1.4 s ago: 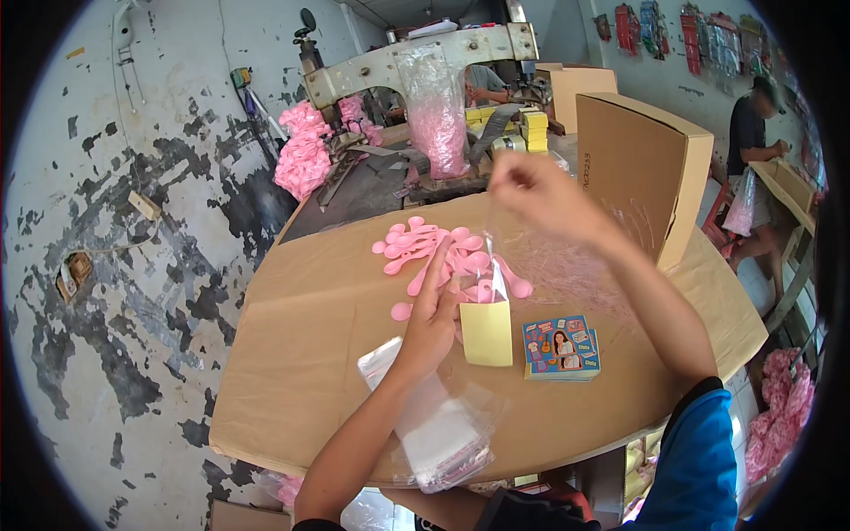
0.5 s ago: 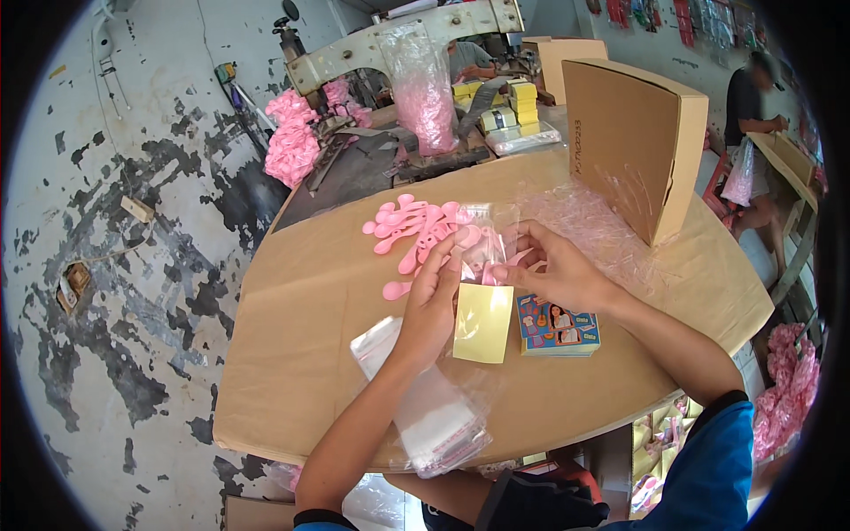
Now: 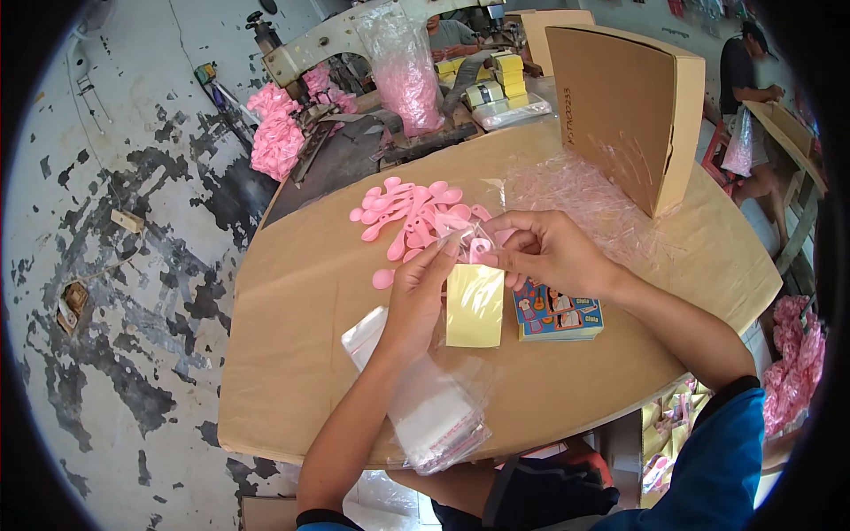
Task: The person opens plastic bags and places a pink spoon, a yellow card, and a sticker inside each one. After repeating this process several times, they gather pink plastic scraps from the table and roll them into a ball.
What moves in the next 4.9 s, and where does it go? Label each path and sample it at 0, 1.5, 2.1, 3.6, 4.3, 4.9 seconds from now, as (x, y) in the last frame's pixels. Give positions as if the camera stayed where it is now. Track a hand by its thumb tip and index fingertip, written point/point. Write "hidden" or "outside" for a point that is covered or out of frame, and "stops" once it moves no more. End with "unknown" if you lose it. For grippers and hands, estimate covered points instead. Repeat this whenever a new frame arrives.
clear packet with yellow card and pink spoon: (475, 295) (474, 310) (431, 271) (338, 301) stops
clear plastic bag: hidden hidden hidden (426, 239) (448, 249) (373, 258)
blue sticker card with yellow back: (556, 308) (556, 308) (556, 308) (542, 257) (465, 257) (363, 263)
left hand: (450, 239)/(470, 234) (436, 265)/(454, 266) (420, 259)/(401, 246) (444, 235)/(446, 216) (474, 262)/(465, 239) (409, 249)/(393, 222)
right hand: (490, 251)/(483, 245) (517, 260)/(496, 266) (505, 253)/(500, 262) (547, 258)/(544, 245) (493, 262)/(488, 267) (493, 230)/(507, 248)

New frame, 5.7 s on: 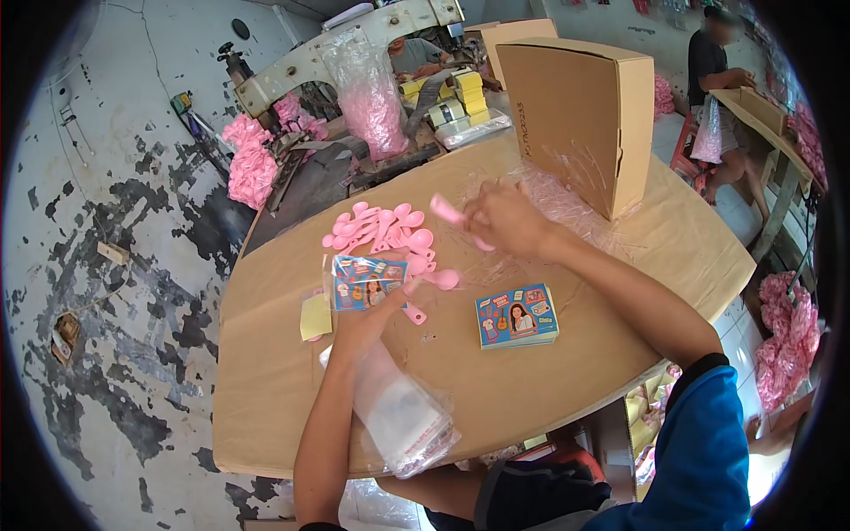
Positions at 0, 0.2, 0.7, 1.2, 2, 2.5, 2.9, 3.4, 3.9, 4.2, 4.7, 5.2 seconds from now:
clear plastic bag: (376, 281) (366, 276) (348, 272) (352, 270) (371, 279) (356, 274) (376, 278) (424, 268) (411, 278) (389, 273) (458, 311) (457, 330)
blue sticker card with yellow back: (369, 283) (358, 277) (336, 273) (344, 272) (357, 284) (336, 283) (356, 282) (414, 278) (416, 296) (413, 315) (464, 339) (461, 352)
pink plastic spoon: (461, 222) (480, 178) (470, 238) (458, 225) (427, 274) (415, 264) (411, 272) (464, 247) (408, 270) (386, 270) (474, 305) (470, 306)
left hand: (410, 280)/(397, 253) (396, 268)/(383, 247) (361, 257)/(352, 232) (376, 257)/(358, 227) (408, 271)/(391, 237) (394, 265)/(383, 240) (415, 274)/(399, 245) (381, 255)/(374, 238) (434, 291)/(422, 258) (426, 282)/(429, 253) (464, 326)/(476, 292) (428, 281)/(444, 266)
right hand: (469, 227)/(476, 222) (476, 181)/(481, 190) (473, 227)/(468, 231) (462, 209)/(459, 221) (450, 232)/(426, 255) (475, 208)/(476, 203) (454, 257)/(444, 256) (481, 216)/(472, 209) (461, 232)/(447, 237) (504, 191)/(498, 165) (460, 248)/(458, 252) (468, 254)/(462, 240)

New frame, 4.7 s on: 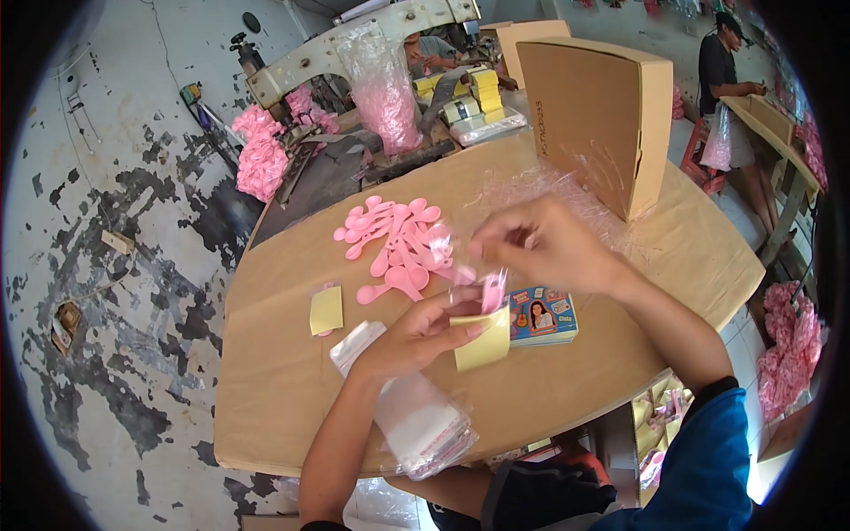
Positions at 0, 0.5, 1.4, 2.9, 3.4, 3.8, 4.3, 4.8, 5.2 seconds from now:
clear plastic bag: (474, 308) (471, 328) (471, 346) (447, 306) (450, 301) (448, 304) (453, 308) (454, 318) (421, 294)
blue sticker card with yellow back: (481, 336) (475, 350) (467, 368) (452, 327) (456, 323) (452, 324) (455, 319) (454, 329) (422, 302)
pink plastic spoon: (491, 301) (485, 304) (481, 327) (454, 283) (460, 280) (459, 283) (463, 278) (464, 287) (418, 255)
left hand: (481, 323)/(491, 289) (442, 278)/(458, 263) (455, 295)/(457, 261) (413, 252)/(425, 226) (424, 259)/(443, 248) (424, 254)/(444, 241) (429, 268)/(444, 252) (423, 282)/(430, 286) (399, 284)/(369, 268)
right hand: (479, 244)/(475, 247) (484, 251)/(479, 236) (473, 276)/(477, 254) (557, 186)/(540, 190) (476, 271)/(465, 264) (461, 275)/(455, 267) (477, 259)/(457, 251) (494, 276)/(468, 284) (495, 270)/(473, 281)

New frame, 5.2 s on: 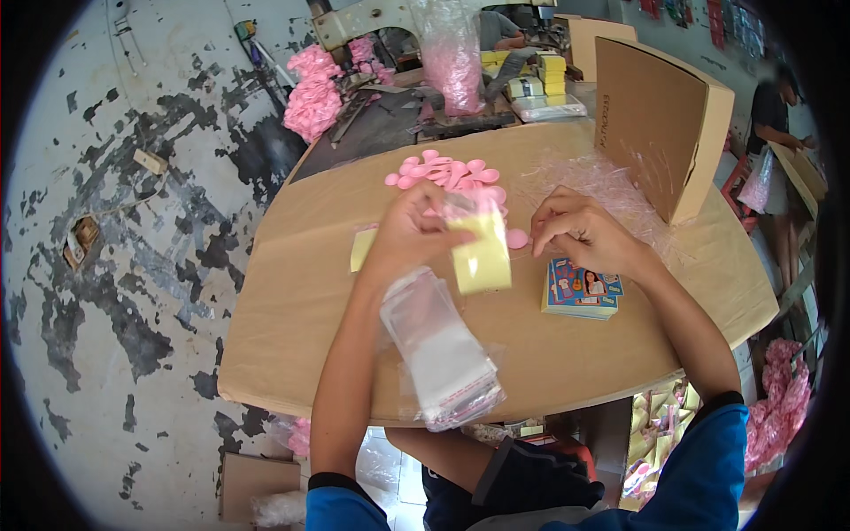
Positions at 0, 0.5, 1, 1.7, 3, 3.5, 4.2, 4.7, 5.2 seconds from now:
clear plastic bag: (479, 246) (381, 236) (370, 239) (356, 242) stops
blue sticker card with yellow back: (479, 254) (381, 241) (370, 242) (355, 245) stops
clear plastic bag: (438, 345) (432, 343) (439, 336) (488, 227) (431, 205) (494, 218) (396, 194) (403, 200) (395, 200)
blue sticker card with yellow back: (584, 283) (584, 283) (584, 283) (584, 280) (525, 236) (489, 221) (370, 199) (379, 203) (375, 204)
pink plastic spoon: hidden hidden hidden hidden hidden hidden hidden (493, 207) (524, 199)
left hand: (462, 231)/(436, 210) (398, 241)/(378, 215) (417, 231)/(417, 232) (492, 224)/(503, 217) (485, 204)/(486, 193) (514, 239)/(510, 211) (408, 182)/(400, 160) (422, 188)/(412, 169) (413, 188)/(402, 165)
right hand: (554, 237)/(533, 242) (468, 341)/(488, 323) (482, 321)/(488, 322) (574, 256)/(575, 243) (530, 235)/(529, 240) (509, 232)/(497, 233) (496, 214)/(506, 215) (505, 180)/(510, 179) (511, 165)/(506, 174)

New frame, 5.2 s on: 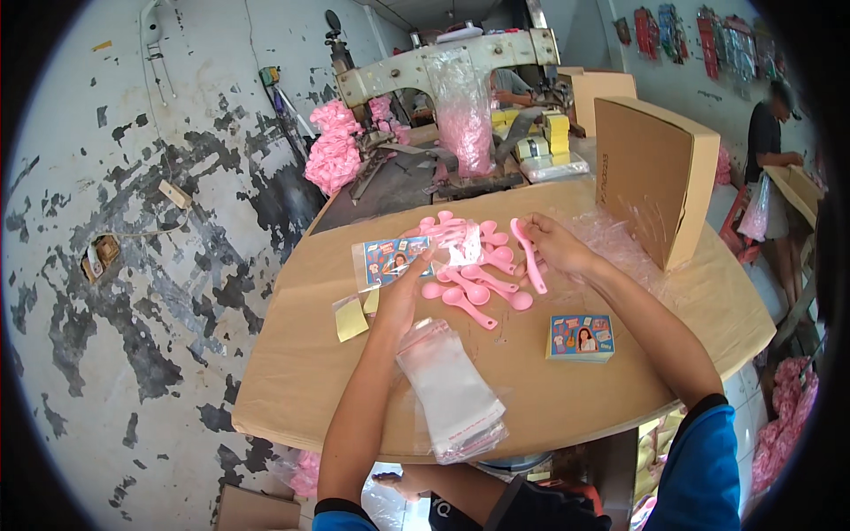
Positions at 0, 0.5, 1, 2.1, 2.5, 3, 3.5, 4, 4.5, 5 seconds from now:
clear plastic bag: (414, 256) (417, 256) (435, 259) (512, 204) (489, 284) (509, 323) (510, 332) (508, 345) (495, 319) (500, 310)
blue sticker card with yellow back: (398, 260) (398, 258) (416, 262) (500, 206) (502, 307) (513, 346) (513, 350) (510, 362) (500, 340) (504, 331)
pink plastic spoon: (529, 255) (513, 249) (492, 255) (536, 202) (503, 290) (512, 302) (512, 306) (512, 315) (499, 297) (499, 291)
left hand: (431, 246)/(421, 225) (432, 243)/(428, 222) (449, 247)/(441, 224) (457, 252)/(465, 239) (525, 305)/(513, 268) (521, 291)/(535, 287) (494, 277)/(496, 253) (492, 288)/(492, 266) (487, 269)/(495, 258) (487, 270)/(500, 265)
right hand: (517, 225)/(513, 233) (511, 256)/(509, 258) (501, 255)/(488, 254) (543, 208)/(539, 198) (503, 246)/(504, 244) (515, 244)/(509, 237) (509, 263)/(507, 247) (509, 273)/(514, 261) (589, 217)/(577, 216) (531, 280)/(526, 279)

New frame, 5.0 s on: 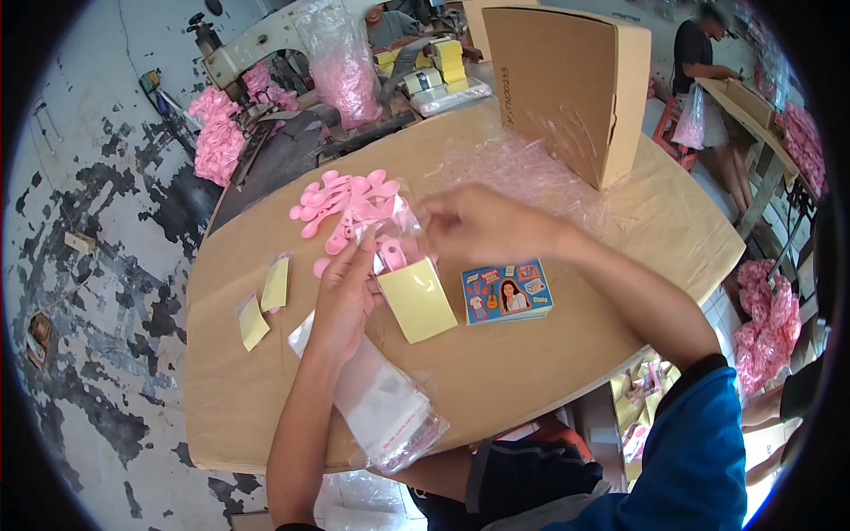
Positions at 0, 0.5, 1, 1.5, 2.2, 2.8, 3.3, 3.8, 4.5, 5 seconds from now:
clear plastic bag: (406, 275) (414, 285) (408, 284) (424, 286) (430, 286) (280, 316) stops
blue sticker card with yellow back: (417, 300) (423, 304) (413, 298) (424, 297) (432, 298) (278, 321) stops
clear plastic bag: hidden hidden hidden (374, 394) (374, 394) (359, 382) (363, 343) (377, 351) (386, 256) (313, 245)
blue sticker card with yellow back: (506, 289) (506, 289) (506, 289) (506, 289) (506, 289) (506, 289) (506, 289) (506, 289) (508, 287) (436, 226)
left hand: (370, 235)/(391, 222) (373, 234)/(399, 229) (373, 248)/(383, 228) (382, 251)/(395, 239) (405, 271)/(387, 262) (301, 274)/(300, 280) (395, 399)/(394, 403) (394, 388)/(396, 387) (386, 241)/(389, 219) (347, 223)/(344, 208)
right hand: (431, 234)/(426, 233) (414, 254)/(401, 245) (420, 241)/(402, 234) (449, 234)/(422, 240) (457, 227)/(441, 241) (394, 368)/(418, 359) (409, 319)/(415, 319) (417, 318)/(417, 318) (508, 292)/(500, 266) (442, 220)/(437, 228)

